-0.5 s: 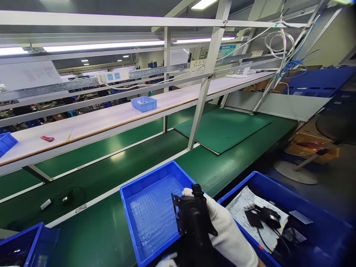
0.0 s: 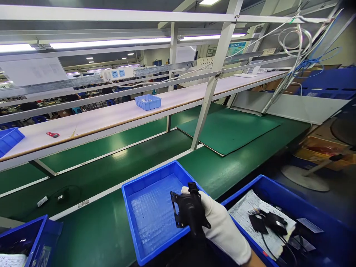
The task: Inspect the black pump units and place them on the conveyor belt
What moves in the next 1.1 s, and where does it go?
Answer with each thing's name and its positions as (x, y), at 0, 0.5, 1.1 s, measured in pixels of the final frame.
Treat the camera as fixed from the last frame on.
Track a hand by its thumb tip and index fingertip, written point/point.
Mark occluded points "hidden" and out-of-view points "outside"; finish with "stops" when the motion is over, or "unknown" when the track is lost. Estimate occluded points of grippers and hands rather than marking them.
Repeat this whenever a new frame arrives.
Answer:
black pump with cable and adapter: (190, 210) (192, 201) (187, 203)
right hand: (184, 214)/(182, 191) (185, 204)/(184, 185) (181, 204)/(179, 186)

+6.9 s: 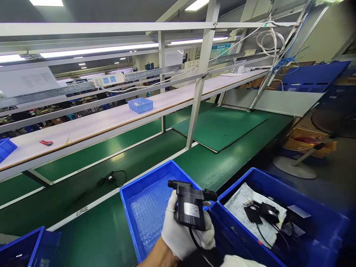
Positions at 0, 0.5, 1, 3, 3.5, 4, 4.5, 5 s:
black pump with cable and adapter: (190, 205) (198, 222) (205, 231) (210, 186) (202, 197) (187, 204) stops
left hand: (174, 190)/(205, 209) (188, 216)/(194, 200) outside/(176, 191) unknown

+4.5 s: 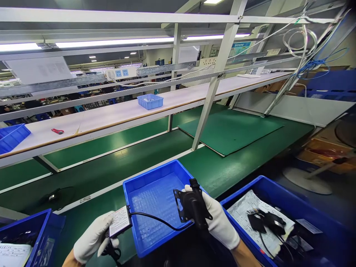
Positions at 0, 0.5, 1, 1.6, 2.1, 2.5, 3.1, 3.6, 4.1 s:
black pump with cable and adapter: (194, 205) (193, 205) (192, 204) (193, 203) (194, 202) (197, 204) (201, 206) (202, 208) (203, 195)
left hand: (114, 215)/(121, 222) (115, 215)/(123, 222) (115, 213)/(125, 218) (117, 210)/(126, 215) (117, 207)/(128, 216) (118, 207)/(129, 216) (116, 208)/(128, 218) (115, 209)/(127, 220) (108, 202)/(118, 219)
right hand: (185, 212)/(184, 196) (184, 211)/(182, 195) (184, 208)/(182, 193) (185, 208)/(183, 194) (186, 207)/(185, 193) (189, 209)/(188, 189) (193, 214)/(190, 189) (194, 212)/(191, 191) unknown

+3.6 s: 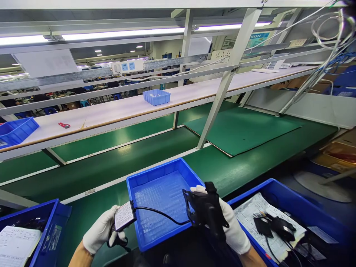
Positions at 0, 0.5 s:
black pump with cable and adapter: (207, 209) (208, 195)
left hand: (118, 204)/(130, 215) (111, 196)/(121, 213)

